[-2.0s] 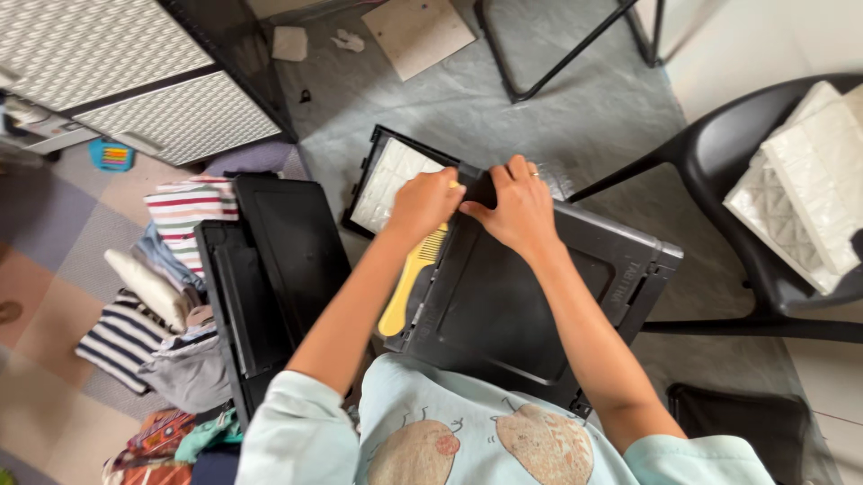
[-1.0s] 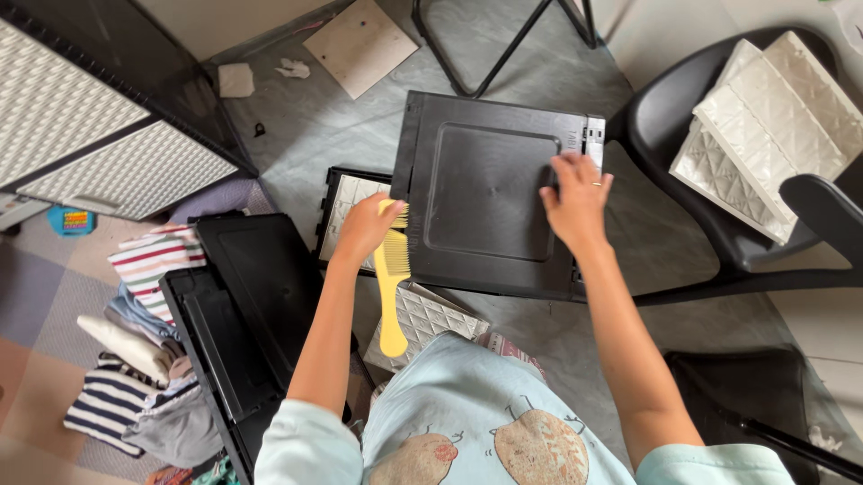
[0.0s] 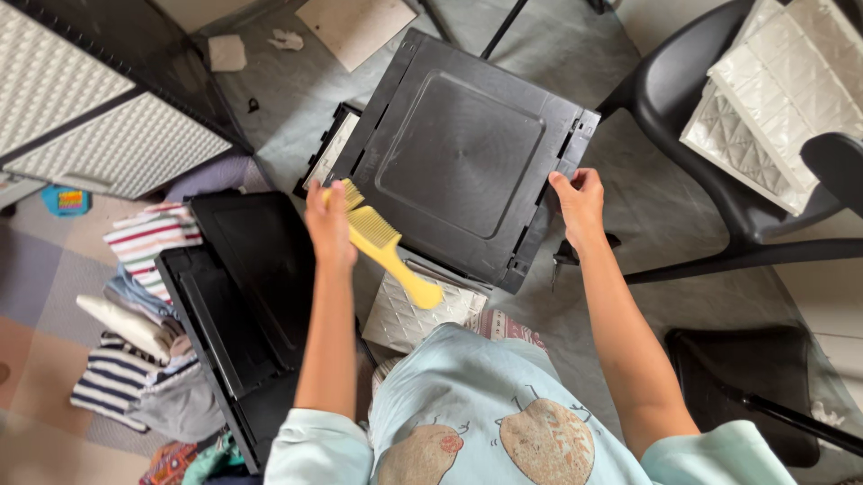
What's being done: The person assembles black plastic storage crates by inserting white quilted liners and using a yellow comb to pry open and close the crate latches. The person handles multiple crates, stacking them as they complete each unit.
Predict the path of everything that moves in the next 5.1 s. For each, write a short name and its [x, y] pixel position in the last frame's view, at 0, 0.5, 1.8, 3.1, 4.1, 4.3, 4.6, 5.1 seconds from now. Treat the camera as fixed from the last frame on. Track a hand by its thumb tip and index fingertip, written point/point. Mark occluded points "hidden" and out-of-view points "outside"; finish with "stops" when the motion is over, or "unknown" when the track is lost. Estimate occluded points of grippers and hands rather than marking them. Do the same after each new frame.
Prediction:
black plastic storage crate: [461, 162] [445, 145] [449, 157] [436, 157] [476, 149] [478, 149] [478, 147] [469, 154]
yellow comb: [382, 245] [497, 296] [524, 318] [406, 337] [325, 288] [327, 286] [329, 281] [348, 306]
left hand: [338, 184]/[325, 174] [445, 252]/[454, 258] [473, 274]/[482, 280] [371, 286]/[375, 280] [328, 239]/[318, 225] [323, 240]/[317, 227] [330, 243]/[321, 230] [342, 246]/[322, 229]
right hand: [555, 174]/[569, 179] [519, 240]/[538, 235] [528, 263]/[566, 217] [485, 290]/[485, 263] [380, 236]/[370, 228] [382, 236]/[373, 228] [390, 237]/[378, 232] [465, 282]/[457, 266]

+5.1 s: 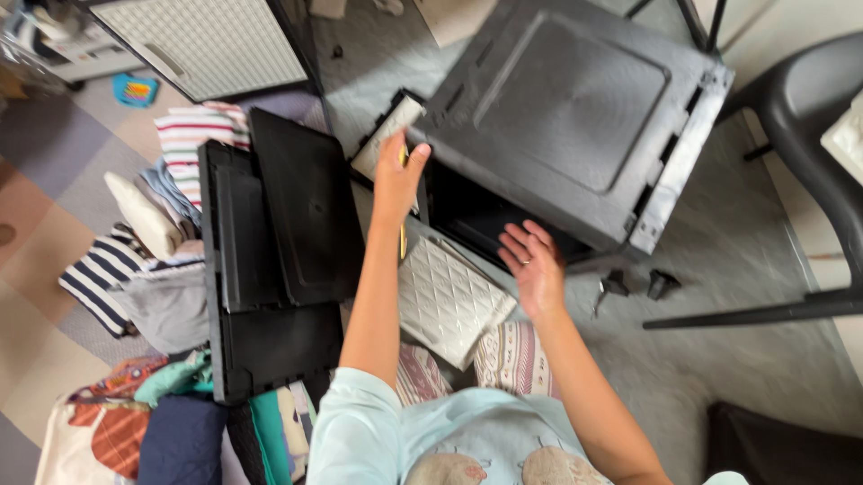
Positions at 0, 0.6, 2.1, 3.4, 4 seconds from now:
black plastic storage crate: [566, 128] [584, 169] stops
yellow comb: [402, 216] hidden [404, 344] outside outside
white quilted liner panel: [445, 299] [466, 291] [441, 293] [311, 441] [293, 422]
left hand: [425, 146]/[409, 124] [421, 279]/[414, 277] [376, 302]/[373, 300] outside [266, 468]/[245, 455]
right hand: [534, 238]/[526, 223] [503, 277]/[505, 271] [451, 260]/[457, 247] [294, 432]/[262, 402] [305, 399]/[287, 369]

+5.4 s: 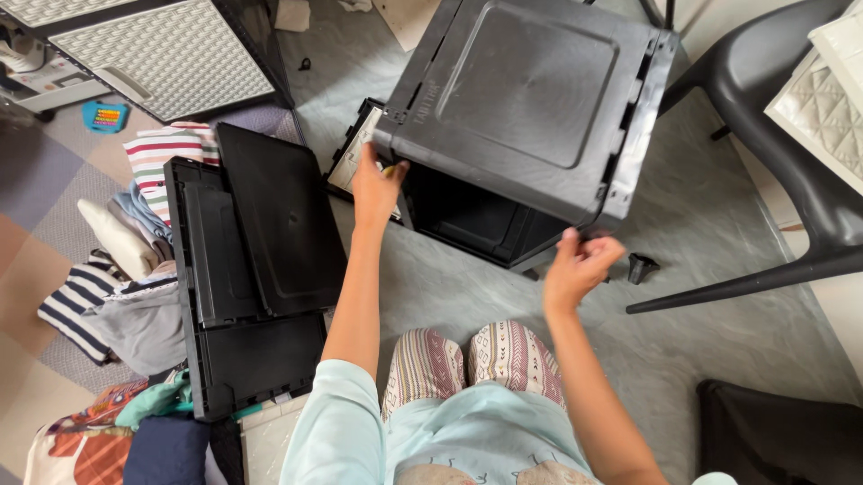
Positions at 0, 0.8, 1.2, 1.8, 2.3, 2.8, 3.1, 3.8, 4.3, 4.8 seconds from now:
black plastic storage crate: [519, 115] [546, 82] [554, 84] [539, 78] [529, 82] [517, 96] [515, 106] [447, 100] [468, 94] [490, 80]
yellow comb: [390, 172] [489, 206] [505, 210] [403, 224] [393, 157] [383, 174] [384, 184] [373, 218] [394, 232] [447, 220]
left hand: [404, 164]/[375, 144] [507, 190]/[482, 187] [514, 208]/[510, 191] [406, 174]/[402, 160] [392, 110]/[375, 70] [378, 104]/[375, 96] [380, 111]/[378, 99] [350, 143]/[346, 144] [383, 145]/[369, 131] [447, 178]/[427, 161]
right hand: [571, 231]/[591, 244] [554, 185]/[559, 165] [503, 183]/[525, 167] [514, 179]/[523, 154] [517, 206]/[523, 185] [517, 227]/[523, 210] [518, 235]/[522, 220] [530, 174]/[529, 146] [560, 137]/[580, 112] [599, 106]/[615, 107]

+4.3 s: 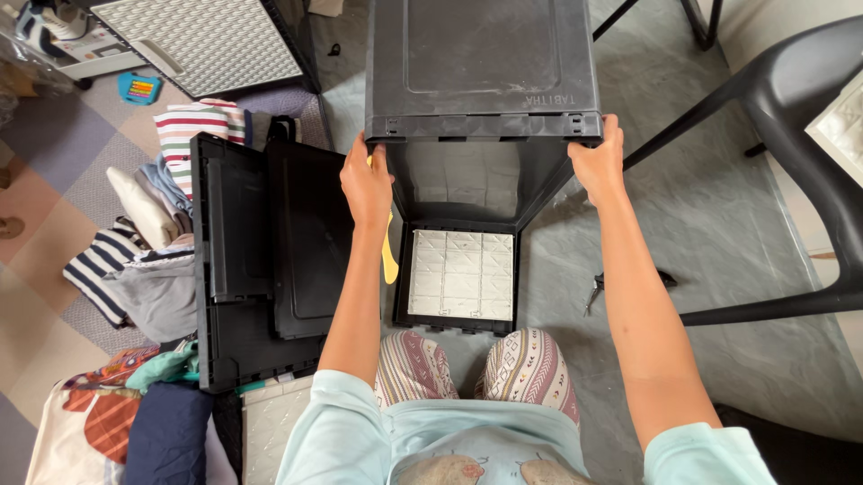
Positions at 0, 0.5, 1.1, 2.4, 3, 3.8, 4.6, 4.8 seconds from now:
black plastic storage crate: [479, 94] [504, 81] [515, 88] [506, 121] [478, 83] [484, 109] [491, 95] [496, 95]
yellow comb: [387, 236] [442, 229] [451, 221] [534, 265] [510, 242] [518, 264] [553, 289] [566, 298]
left hand: [381, 145]/[368, 129] [445, 186]/[426, 166] [460, 208]/[447, 178] [533, 207]/[537, 199] [519, 186]/[525, 177] [376, 103]/[360, 74] [386, 95]/[388, 93] [392, 101]/[396, 96]
right hand: [574, 148]/[599, 122] [620, 116]/[638, 119] [498, 138]/[512, 143] [554, 209]/[565, 190] [527, 221]/[533, 185] [513, 214]/[529, 187] [565, 213]/[588, 197] [564, 219]/[572, 207]

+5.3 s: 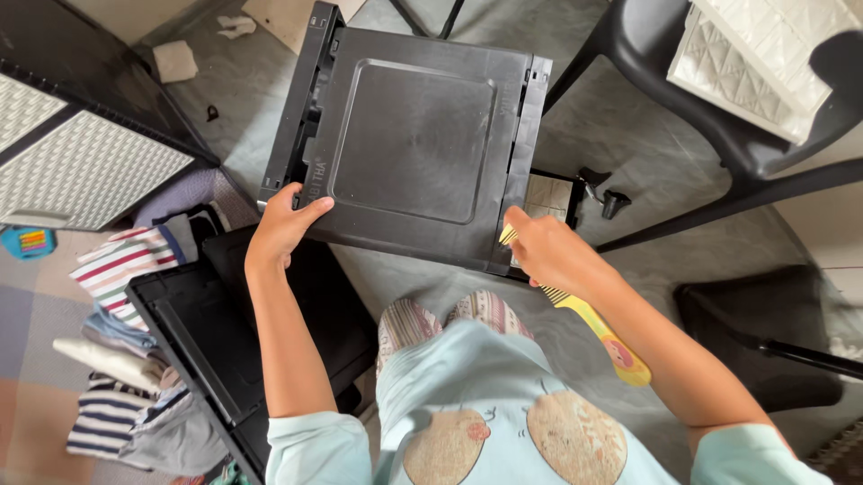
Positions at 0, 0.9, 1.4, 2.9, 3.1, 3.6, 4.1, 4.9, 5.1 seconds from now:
black plastic storage crate: [411, 148] [416, 165] [409, 163] [391, 153] [388, 152] [395, 153] [392, 163] [390, 165] [388, 157]
yellow comb: [573, 302] [533, 339] [529, 352] [536, 328] [526, 322] [535, 383] [528, 379] [516, 358] [507, 312]
left hand: [329, 204]/[301, 190] [333, 214]/[342, 202] [335, 213]/[334, 203] [313, 206]/[307, 202] [313, 206]/[307, 199] [320, 205]/[314, 197] [324, 223]/[313, 221] [299, 222]/[307, 218] [274, 246]/[297, 226]
right hand: [516, 249]/[521, 240] [514, 261]/[516, 265] [510, 269]/[511, 263] [495, 253]/[501, 260] [492, 246]/[498, 253] [495, 252]/[495, 248] [495, 257]/[496, 247] [500, 250]/[507, 244] [496, 236]/[501, 235]

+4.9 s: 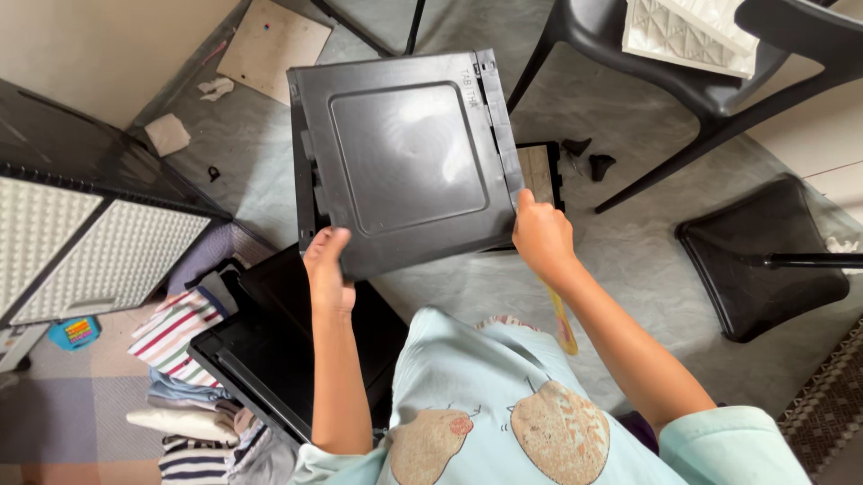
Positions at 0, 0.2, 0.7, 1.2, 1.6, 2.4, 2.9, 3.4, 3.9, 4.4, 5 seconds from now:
black plastic storage crate: [407, 159] [406, 152] [406, 153] [404, 149] [408, 153] [400, 155] [401, 155] [404, 151] [406, 150] [402, 149] [392, 150]
yellow comb: [561, 313] [544, 272] [537, 258] [549, 268] [558, 268] [554, 279] [549, 291] [556, 324] [555, 267] [554, 278] [552, 263]
left hand: [336, 230]/[341, 224] [319, 256]/[335, 233] [407, 247]/[411, 234] [446, 234]/[434, 232] [443, 230]/[429, 226] [442, 237]/[437, 229] [445, 239]/[440, 230] [441, 233]/[432, 225] [439, 232]/[435, 221] [420, 224]/[413, 221] [406, 232]/[396, 217]
right hand: [525, 217]/[530, 210] [519, 204]/[524, 202] [533, 194]/[532, 198] [520, 212]/[521, 216] [530, 209]/[534, 209] [509, 217]/[515, 219] [513, 224]/[517, 218] [511, 237]/[513, 224] [504, 208]/[518, 208] [514, 205]/[511, 208] [516, 180]/[525, 181]

